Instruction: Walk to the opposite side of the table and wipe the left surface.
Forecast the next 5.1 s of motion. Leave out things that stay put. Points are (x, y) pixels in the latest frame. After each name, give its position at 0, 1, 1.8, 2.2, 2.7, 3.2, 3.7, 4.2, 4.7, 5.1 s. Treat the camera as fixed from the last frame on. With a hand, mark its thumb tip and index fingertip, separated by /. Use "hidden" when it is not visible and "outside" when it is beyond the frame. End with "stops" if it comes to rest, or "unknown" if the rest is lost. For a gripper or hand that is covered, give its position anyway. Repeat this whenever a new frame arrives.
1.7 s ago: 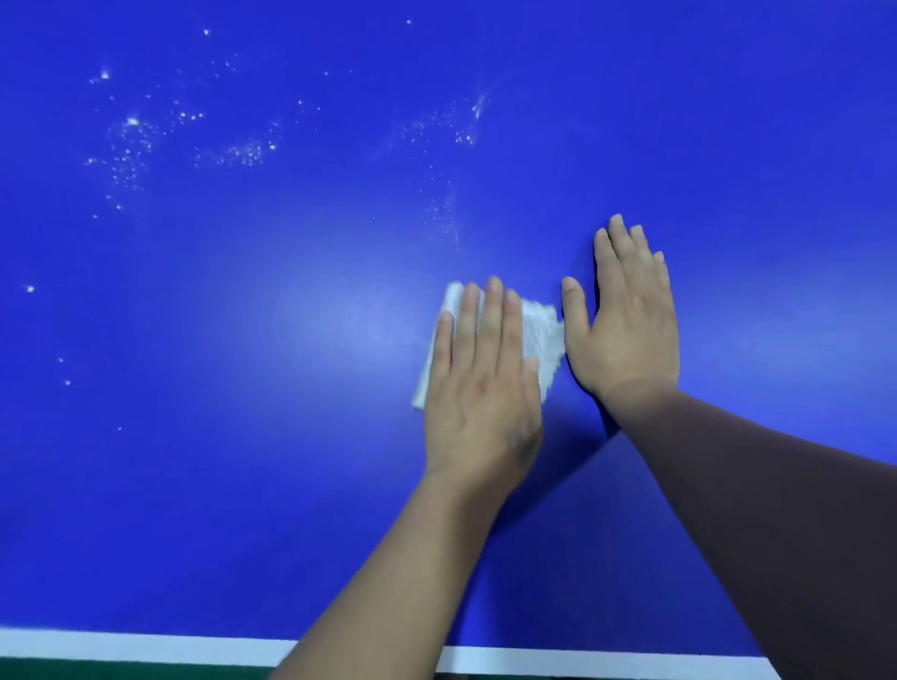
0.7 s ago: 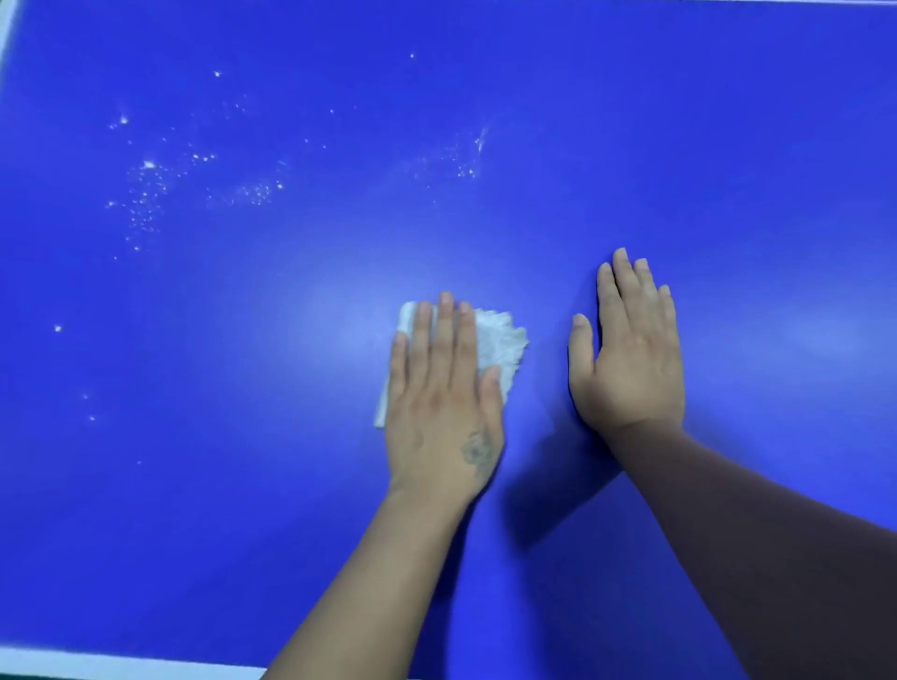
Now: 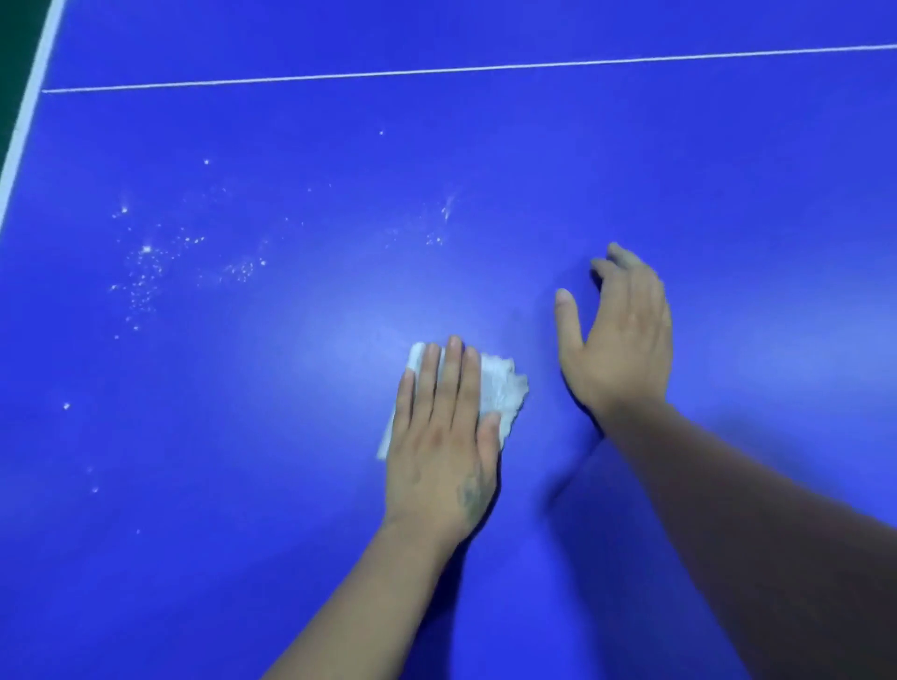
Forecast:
folded white cloth: (450, 404) (418, 317) (436, 248) (477, 126) (459, 189) (555, 130) (350, 167) (418, 178) (334, 111) (306, 203)
left hand: (478, 413)/(456, 353) (447, 316)/(420, 267) (467, 255)/(446, 206) (510, 115)/(478, 75) (491, 185)/(466, 142) (590, 129)/(568, 87) (376, 151)/(338, 123) (447, 182)/(435, 137) (360, 95)/(330, 62) (337, 198)/(313, 157)
right hand: (571, 291)/(604, 269) (598, 268)/(634, 221) (597, 270)/(634, 222) (597, 272)/(634, 223) (601, 270)/(636, 223) (598, 269)/(636, 219) (489, 220)/(535, 178) stops

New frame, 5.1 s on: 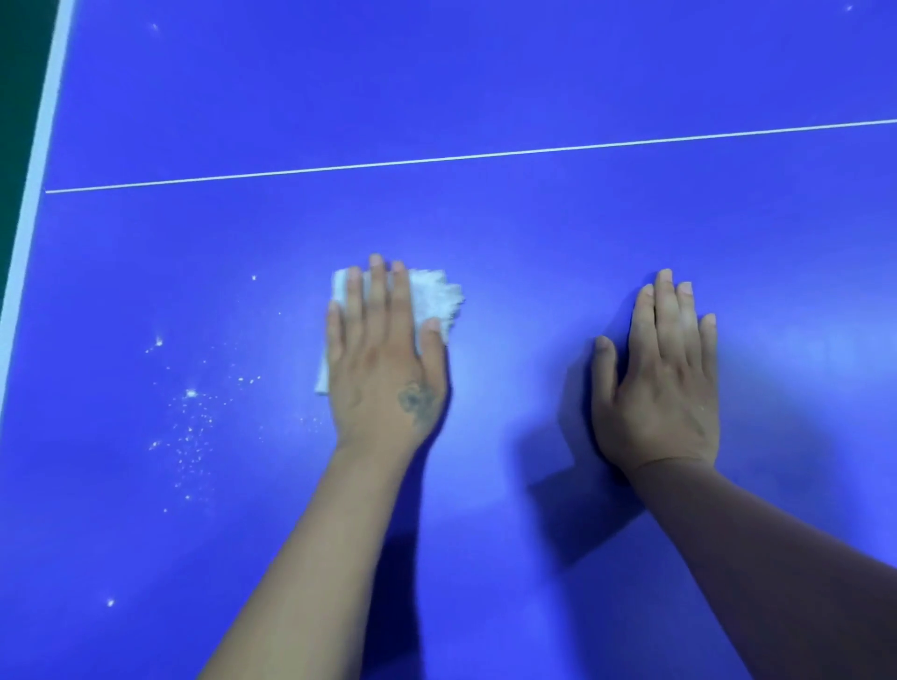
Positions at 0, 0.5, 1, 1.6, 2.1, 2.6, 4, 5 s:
folded white cloth: (385, 329) (426, 236) (274, 358) (365, 358) (338, 207) (268, 357) (371, 514) (316, 603)
left hand: (424, 323)/(388, 270) (464, 230)/(429, 180) (306, 341)/(260, 301) (400, 361)/(374, 302) (370, 193)/(335, 151) (295, 347)/(276, 297) (408, 526)/(392, 458) (353, 602)/(329, 532)
right hand: (613, 341)/(662, 291) (611, 339)/(660, 289) (495, 377)/(562, 320) (497, 383)/(558, 319) (496, 382)/(559, 320) (496, 382)/(559, 320) (514, 393)/(552, 327) (537, 533)/(568, 468)

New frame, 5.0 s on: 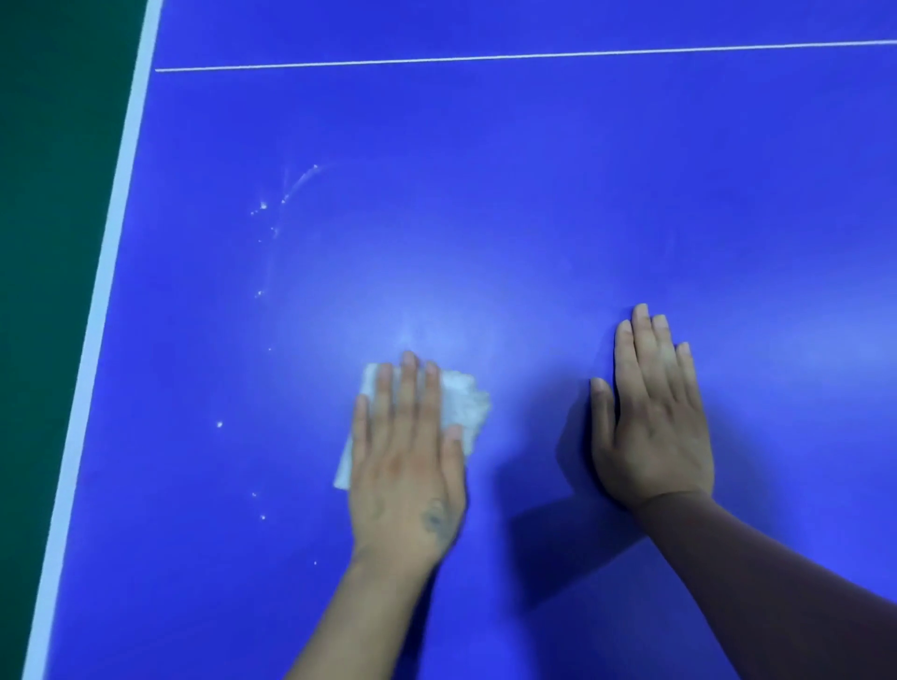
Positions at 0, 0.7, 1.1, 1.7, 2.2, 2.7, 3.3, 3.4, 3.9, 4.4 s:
folded white cloth: (409, 426) (485, 436) (379, 341) (339, 489) (474, 564) (383, 476) (301, 626) (307, 556) outside (317, 605)
left hand: (442, 428)/(420, 370) (520, 447)/(501, 384) (408, 327)/(369, 284) (370, 479)/(332, 426) (514, 575)/(491, 506) (416, 468)/(370, 417) (333, 611)/(293, 554) (334, 543)/(288, 494) outside/(333, 633) (349, 615)/(329, 548)
right hand: (608, 379)/(638, 324) (608, 378)/(637, 324) (607, 377)/(636, 324) (578, 537)/(610, 476) (601, 554)/(614, 489) (601, 555)/(613, 490) (601, 562)/(612, 493) (599, 563)/(610, 494) (569, 563)/(596, 493) (400, 553)/(441, 497)

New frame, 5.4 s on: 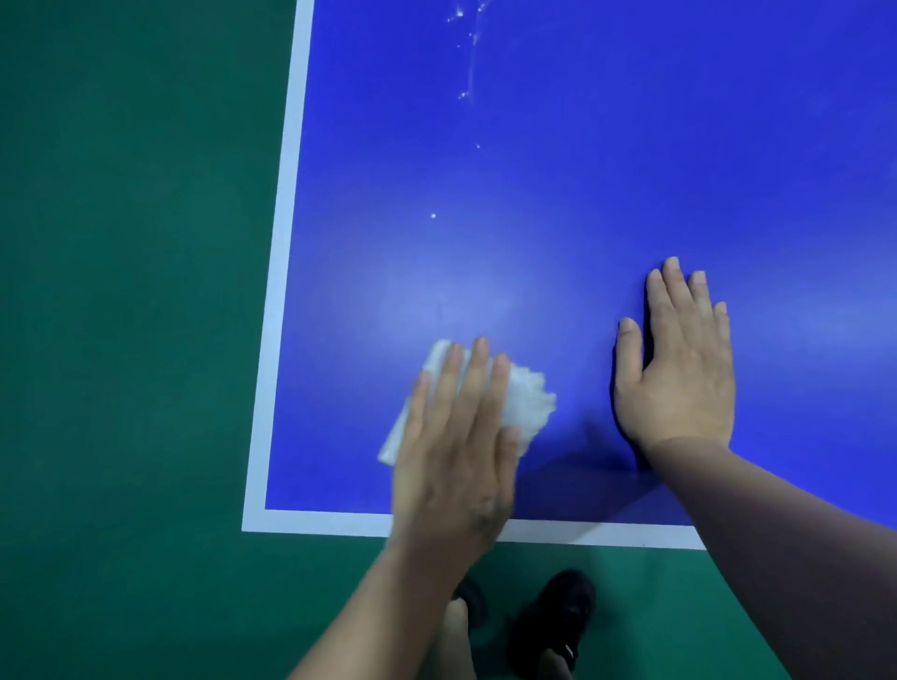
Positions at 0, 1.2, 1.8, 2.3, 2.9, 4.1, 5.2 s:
folded white cloth: (465, 411) (352, 265) (355, 301) (473, 186) (374, 132) (472, 155) (414, 96)
left hand: (499, 422)/(486, 359) (376, 244)/(334, 203) (381, 293)/(360, 239) (510, 182)/(485, 128) (402, 109)/(364, 71) (507, 152)/(484, 104) (440, 87)/(414, 43)
right hand: (638, 320)/(668, 275) (566, 269)/(616, 230) (569, 268)/(616, 228) (569, 272)/(618, 229) (569, 272)/(617, 231) (615, 100)/(669, 59) (613, 102)/(665, 63)

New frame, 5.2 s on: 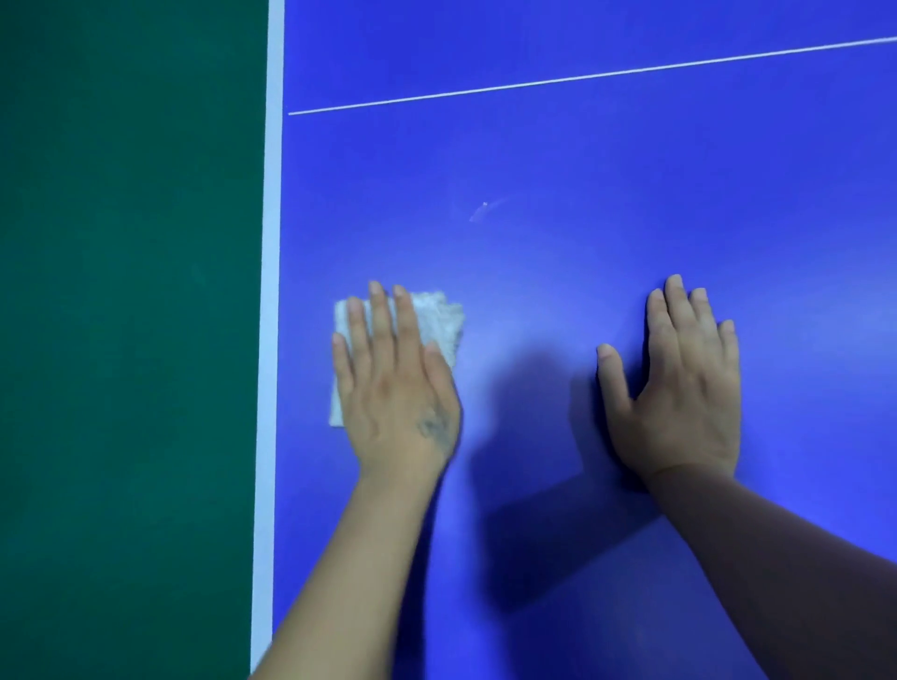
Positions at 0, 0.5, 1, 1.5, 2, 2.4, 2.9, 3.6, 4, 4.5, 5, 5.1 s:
folded white cloth: (392, 358) (505, 211) (341, 247) (543, 178) (344, 216) (496, 185) (339, 389) (458, 436) (389, 676) outside outside outside
left hand: (420, 347)/(387, 296) (536, 196)/(504, 151) (365, 228)/(332, 192) (578, 183)/(568, 130) (370, 197)/(339, 159) (532, 181)/(515, 131) (371, 375)/(346, 326) (503, 438)/(484, 379) (437, 663)/(385, 587) outside outside outside
right hand: (614, 347)/(670, 294) (616, 348)/(670, 293) (617, 347)/(669, 295) (616, 348)/(670, 296) (618, 349)/(669, 295) (617, 347)/(669, 295) (617, 349)/(668, 296) (621, 348)/(672, 298) (579, 479)/(588, 416) outside outside outside

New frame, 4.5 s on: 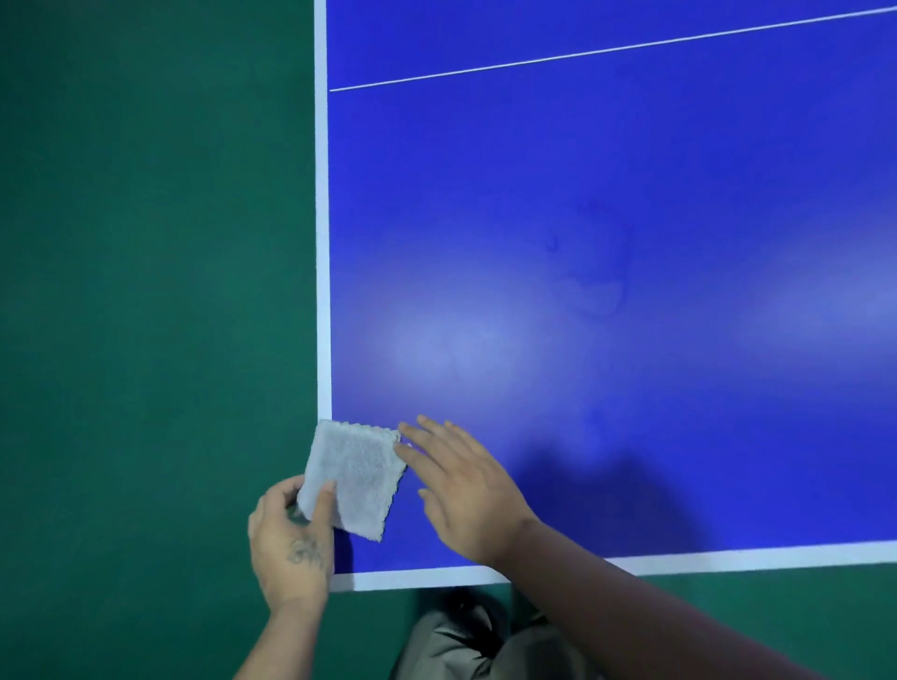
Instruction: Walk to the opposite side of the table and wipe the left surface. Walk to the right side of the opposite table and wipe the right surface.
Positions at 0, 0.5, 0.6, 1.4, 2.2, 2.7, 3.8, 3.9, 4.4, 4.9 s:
folded white cloth: (352, 477) (467, 485) (488, 506) (332, 581) outside outside outside outside outside outside
left hand: (333, 482)/(312, 483) (472, 473)/(459, 465) (492, 488)/(476, 483) outside/(102, 674) outside outside outside outside outside outside
right hand: (430, 487)/(403, 442) (463, 513)/(464, 458) (523, 536)/(494, 487) (404, 592)/(319, 584) outside outside outside outside outside outside

